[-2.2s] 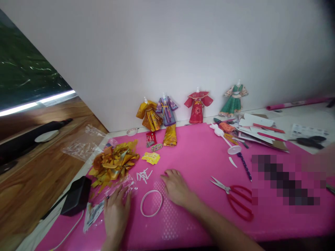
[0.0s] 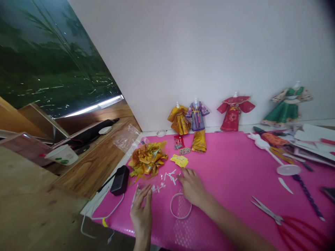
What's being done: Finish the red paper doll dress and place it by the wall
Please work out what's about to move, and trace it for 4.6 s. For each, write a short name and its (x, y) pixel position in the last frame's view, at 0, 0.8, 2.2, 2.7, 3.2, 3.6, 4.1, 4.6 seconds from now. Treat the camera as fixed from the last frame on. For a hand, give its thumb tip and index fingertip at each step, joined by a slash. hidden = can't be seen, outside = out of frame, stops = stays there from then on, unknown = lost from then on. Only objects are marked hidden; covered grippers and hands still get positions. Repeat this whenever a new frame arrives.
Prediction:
clear plastic bag of scraps: (147, 191) (154, 190) hidden hidden (151, 181) (137, 191) (143, 193) (141, 201)
small white paper strips: (170, 178) (172, 178) (172, 173) (172, 173) (172, 173) (172, 173) (169, 176) (162, 188)
left hand: (150, 192)/(150, 187) (167, 191)/(168, 187) unknown
right hand: (184, 182)/(178, 175) (183, 180)/(180, 183) (192, 174)/(187, 170) (247, 201)/(238, 191) (220, 197)/(215, 199) (185, 187)/(180, 188) (178, 190)/(175, 189) (171, 202)/(164, 205)

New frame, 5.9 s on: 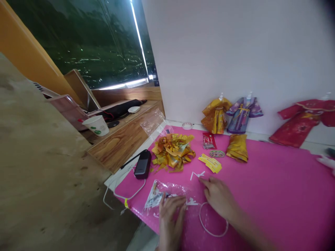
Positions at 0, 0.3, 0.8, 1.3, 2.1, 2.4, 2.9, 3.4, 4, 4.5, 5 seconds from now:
clear plastic bag of scraps: (165, 195) (166, 194) (167, 196) (166, 196) (170, 195) (168, 196) (162, 198) (161, 196) (168, 198) (149, 191) (147, 192)
small white paper strips: (195, 188) (196, 197) (195, 199) (194, 201) (194, 203) (196, 203) (183, 203) (178, 198) (188, 204) hidden hidden
left hand: (184, 205)/(187, 202) (189, 203)/(192, 200) (188, 204)/(192, 201) (186, 205)/(190, 202) (192, 203)/(195, 201) (189, 204)/(192, 202) (172, 203)/(174, 201) (168, 198)/(169, 195) (185, 204)/(188, 202) (137, 185)/(140, 182) (133, 187)/(137, 185)
right hand: (209, 187)/(200, 180) (207, 199)/(204, 207) (205, 194)/(200, 195) (208, 183)/(200, 175) (200, 201)/(199, 210) (204, 194)/(200, 198) (198, 183)/(192, 179) (201, 188)/(191, 185) (194, 205)/(191, 209) (207, 192)/(197, 186) (193, 191)/(187, 190)

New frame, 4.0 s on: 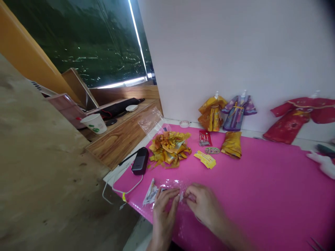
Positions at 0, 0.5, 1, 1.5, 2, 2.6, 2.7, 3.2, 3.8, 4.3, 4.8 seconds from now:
clear plastic bag of scraps: (163, 191) (144, 185) (142, 186) (149, 186) (161, 187) (161, 190) (164, 189) (122, 188) (134, 189) (157, 191) (160, 192)
left hand: (179, 197)/(181, 195) (132, 179)/(136, 177) (129, 181)/(133, 180) (138, 183)/(141, 180) (173, 189)/(175, 187) (172, 191)/(175, 190) (163, 187)/(166, 187) (104, 187)/(108, 188) (121, 186)/(125, 185) (151, 188)/(154, 187) (171, 195)/(175, 194)
right hand: (188, 198)/(184, 201) (201, 187)/(192, 181) (187, 185)/(182, 185) (181, 184)/(174, 182) (187, 183)/(187, 195) (181, 188)/(181, 197) (184, 183)/(178, 178) (178, 188)/(172, 180) (177, 179)/(173, 177) (184, 173)/(180, 173) (178, 196)/(178, 200)

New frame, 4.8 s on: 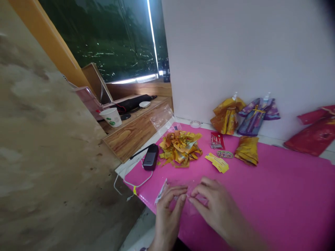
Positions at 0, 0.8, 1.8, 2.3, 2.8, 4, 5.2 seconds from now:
clear plastic bag of scraps: (173, 190) (136, 184) (141, 182) (177, 188) (185, 190) (181, 173) (154, 177)
left hand: (186, 194)/(189, 193) (123, 178)/(128, 178) (128, 180)/(131, 179) (186, 193)/(189, 191) (197, 200)/(202, 199) (170, 171)/(171, 169) (143, 169)/(146, 169)
right hand: (191, 196)/(192, 200) (196, 181)/(192, 176) (167, 186)/(163, 181) (201, 191)/(205, 206) (211, 202)/(204, 204) (201, 198)/(194, 188) (230, 208)/(227, 212)

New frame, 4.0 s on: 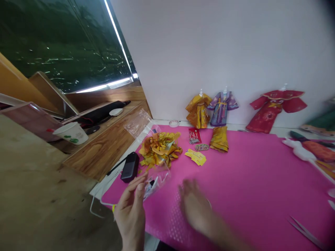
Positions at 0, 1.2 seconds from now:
clear plastic bag of scraps: (154, 182) (124, 195)
left hand: (141, 184)/(143, 181) (108, 191)/(114, 188)
right hand: (183, 199)/(177, 190) (210, 200)/(208, 204)

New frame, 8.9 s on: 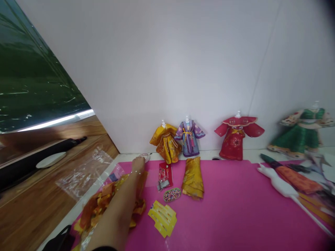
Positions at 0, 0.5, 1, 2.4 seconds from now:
roll of white tape: (144, 158) (149, 185) hidden hidden
left hand: (148, 162)/(146, 159) (151, 180)/(150, 182) unknown

